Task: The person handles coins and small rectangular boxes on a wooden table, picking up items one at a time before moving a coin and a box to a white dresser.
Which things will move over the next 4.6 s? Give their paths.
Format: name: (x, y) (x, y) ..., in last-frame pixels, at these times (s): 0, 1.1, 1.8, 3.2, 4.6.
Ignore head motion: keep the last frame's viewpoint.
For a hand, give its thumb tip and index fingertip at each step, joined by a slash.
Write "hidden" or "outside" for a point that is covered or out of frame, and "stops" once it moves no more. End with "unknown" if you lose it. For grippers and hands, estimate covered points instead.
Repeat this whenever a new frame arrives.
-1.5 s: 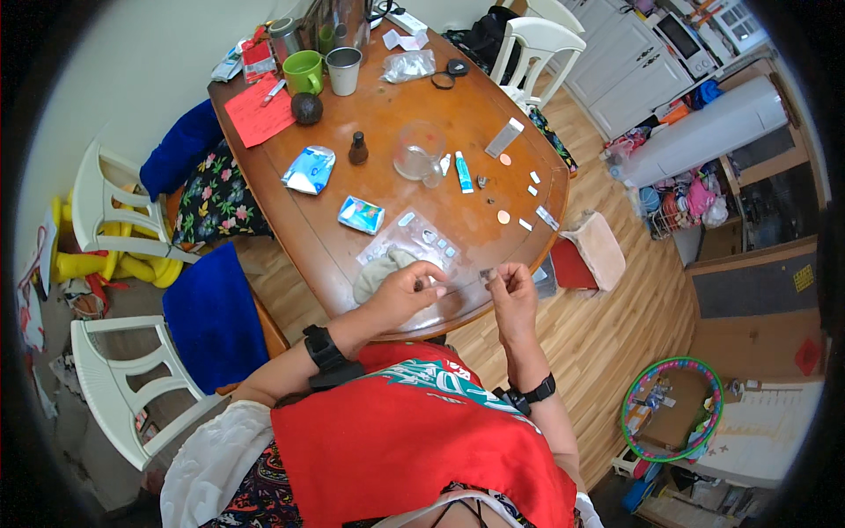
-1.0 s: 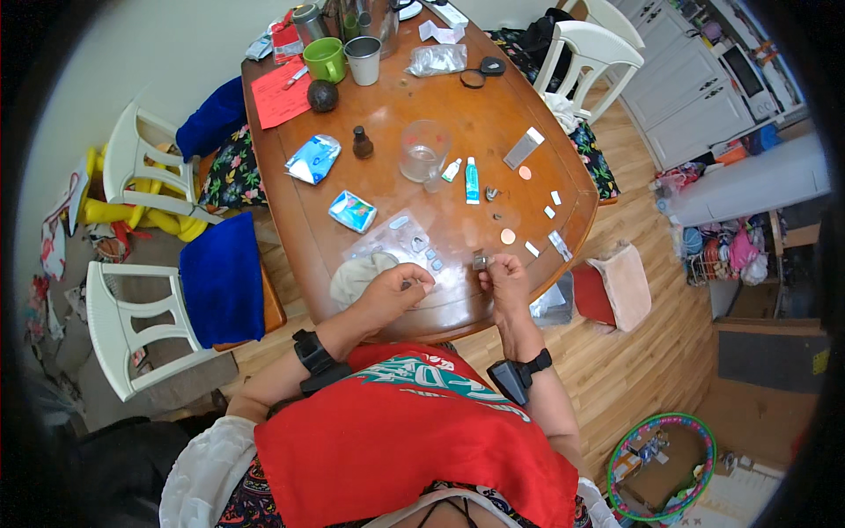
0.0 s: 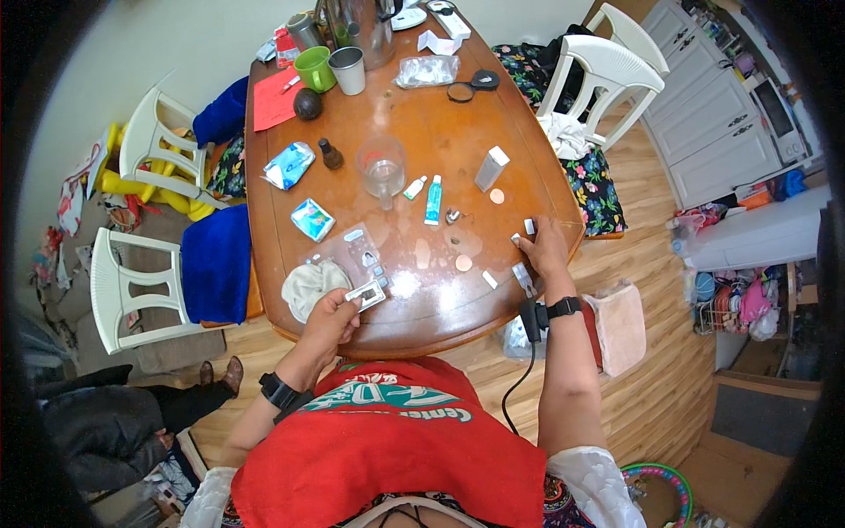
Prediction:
small clear rectangular box with metal insert: (366, 296) (373, 299) (369, 299) (367, 303) (394, 313)
copper coin: (496, 195) (496, 195) (496, 195) (481, 265) hidden
copper coin: (463, 263) (463, 263) (463, 263) (463, 263) (587, 323)
left hand: (358, 300)/(360, 305) (364, 304)/(366, 307) (361, 305)/(362, 307) (359, 308)/(360, 313) (384, 316)/(384, 319)
right hand: (522, 236)/(534, 224) (490, 281)/(491, 274) (488, 270)/(493, 267) (471, 266)/(477, 264) (594, 322)/(589, 322)

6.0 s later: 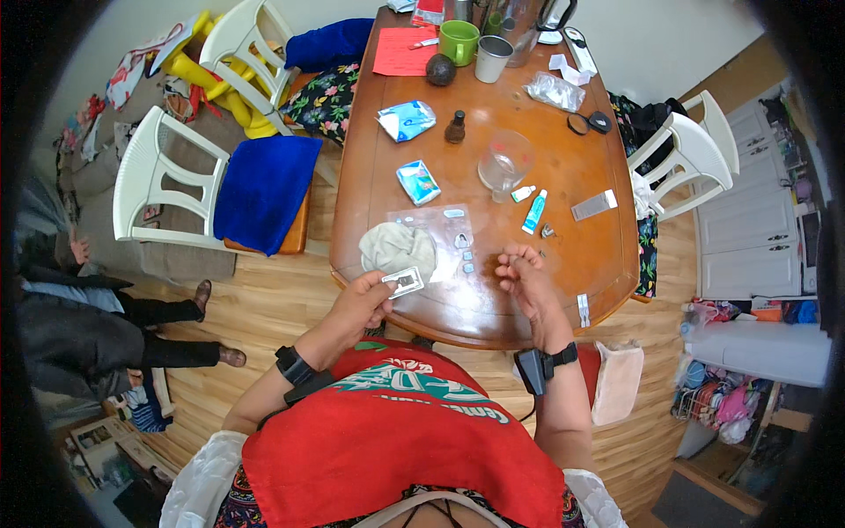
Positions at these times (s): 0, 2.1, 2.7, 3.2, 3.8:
small clear rectangular box with metal insert: (403, 281) (368, 258) (385, 254) (365, 251) (344, 235)
small blue toothpaste tube: (535, 213) (527, 228) (497, 281) stops
tiny white bottle: (523, 194) (518, 237) (505, 248) (494, 257) hidden
left hand: (391, 284)/(392, 290) (358, 260)/(360, 266) (375, 254)/(375, 261) (356, 253)/(357, 257) (332, 237)/(334, 243)
right hand: (512, 254)/(509, 252) (526, 227)/(523, 223) (512, 278)/(513, 282) (487, 260)/(483, 268) (431, 228)/(426, 233)

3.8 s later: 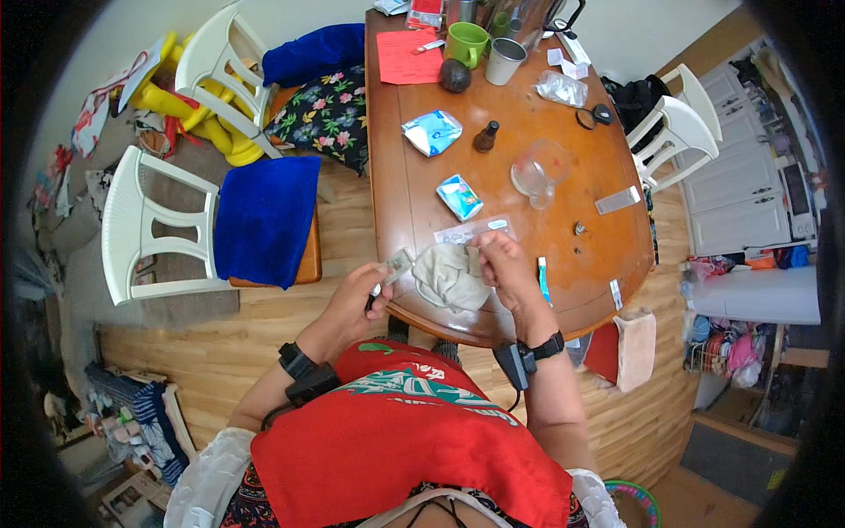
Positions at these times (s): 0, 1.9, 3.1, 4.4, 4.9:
small clear rectangular box with metal insert: (397, 265) (534, 419) (614, 464) (692, 444) (721, 394)
copper coin: hidden (521, 472) (579, 502) hidden hidden
black coin: (370, 302) (492, 433) (594, 468) hidden (715, 402)
silver coin: (376, 290) (504, 428) (601, 466) hidden hidden
left hand: (384, 270)/(387, 276) (519, 417)/(517, 425) (611, 461)/(606, 468) (691, 442)/(691, 443) (720, 395)/(719, 396)
right hand: (483, 244)/(478, 250) (544, 471)/(531, 455) (587, 501)/(586, 492) (582, 504)/(582, 507) (679, 444)/(677, 448)

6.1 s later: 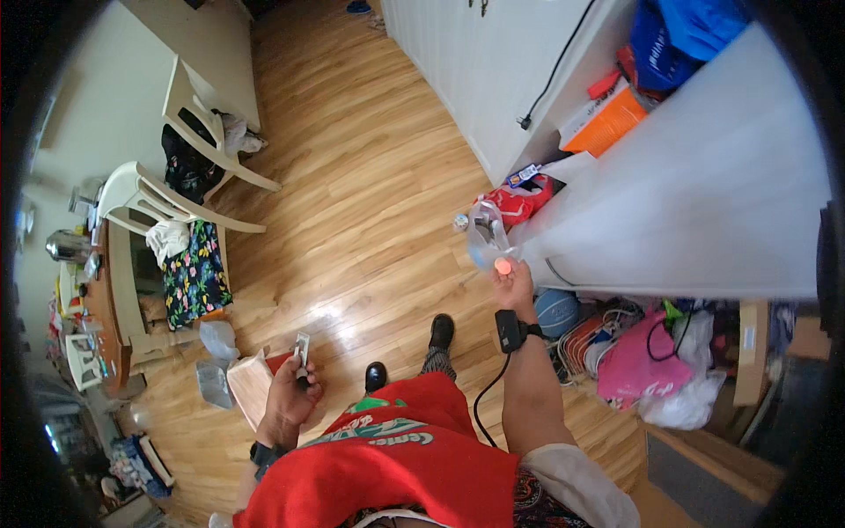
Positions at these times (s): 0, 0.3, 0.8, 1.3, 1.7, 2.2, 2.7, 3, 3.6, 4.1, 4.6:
small clear rectangular box with metal insert: (301, 350) (325, 331) (356, 277) (347, 329) (336, 363) (369, 368) (359, 369) (360, 383) (350, 404) (325, 404) (332, 411)
black coin: (302, 383) (326, 366) (364, 315) (348, 370) (352, 397) (353, 398) (343, 392) (338, 400) (321, 379) (325, 384) (329, 388)
silver coin: (301, 374) (325, 357) (333, 357) (343, 357) (332, 389) hidden hidden hidden (319, 372) hidden hidden
left hand: (295, 358)/(303, 360) (318, 341)/(323, 343) (345, 292)/(362, 288) (334, 342)/(367, 342) (323, 373)/(356, 376) (357, 378)/(396, 384) (344, 374)/(367, 378) (347, 385)/(354, 388) (309, 355)/(336, 353) (312, 376)/(330, 354) (311, 357)/(323, 355)
right hand: (520, 259)/(510, 259) (520, 253)/(515, 266) (482, 305)/(475, 309) (348, 379)/(357, 367) (358, 402)/(359, 393) (357, 420)/(355, 416) (361, 408)/(367, 397) (365, 392)/(370, 376) (362, 396)/(357, 392) (321, 383)/(326, 380) (331, 394)/(337, 391)

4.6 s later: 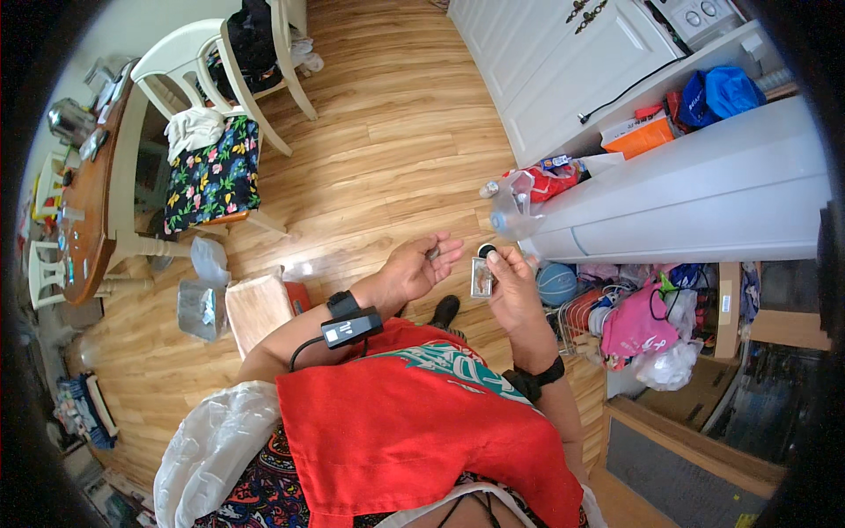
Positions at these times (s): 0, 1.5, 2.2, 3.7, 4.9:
small clear rectangular box with metal insert: (482, 277) (385, 370) (332, 496) (325, 514) (196, 499)
black coin: (487, 251) hidden hidden (337, 521) outside
left hand: (436, 236)/(446, 237) (372, 385)/(376, 382) (335, 501)/(336, 495) (342, 524)/(340, 520) outside
right hand: (492, 255)/(492, 256) (384, 352)/(382, 350) (329, 494)/(330, 490) (320, 512)/(320, 509) (193, 497)/(193, 496)

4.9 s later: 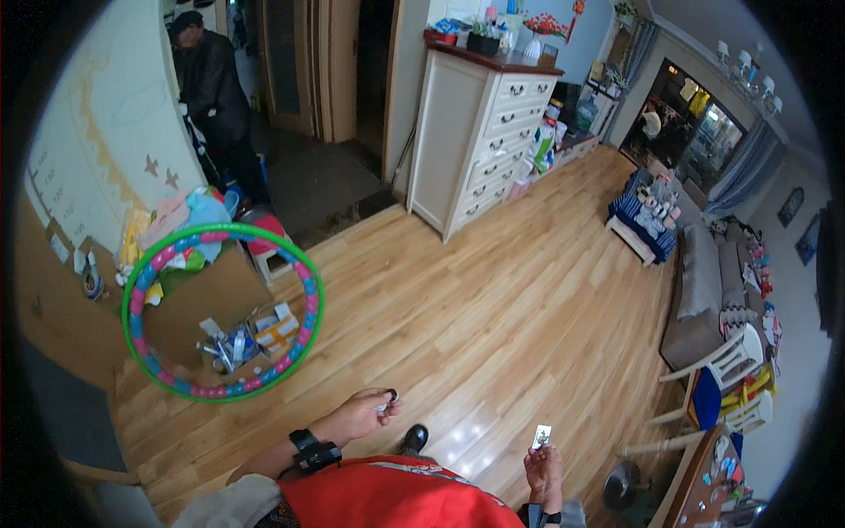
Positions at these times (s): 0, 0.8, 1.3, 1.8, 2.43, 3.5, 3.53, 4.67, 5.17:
small clear rectangular box with metal insert: (541, 437) (543, 232) (559, 204) (558, 130) (528, 61) (507, 62) (508, 62) (497, 59) (495, 59)
black coin: (392, 395) (409, 207) (450, 176) (475, 148) (450, 129) (450, 129) (451, 129) (467, 107) (473, 104)
silver coin: (383, 407) (404, 215) (447, 182) (475, 154) (451, 133) (453, 134) (454, 133) (469, 112) (474, 108)
left hand: (387, 395)/(393, 398) (406, 207)/(410, 212) (447, 176)/(449, 178) (473, 148)/(475, 151) (449, 129)/(450, 130) (449, 128)/(450, 130) (450, 128)/(451, 130) (466, 107)/(466, 108) (472, 103)/(473, 104)
right hand: (546, 444)/(546, 448) (547, 238)/(548, 239) (563, 204)/(565, 206) (563, 131)/(562, 131) (533, 63)/(533, 63) (514, 63)/(513, 59) (514, 63)/(513, 59) (501, 59)/(499, 55) (498, 58)/(498, 56)

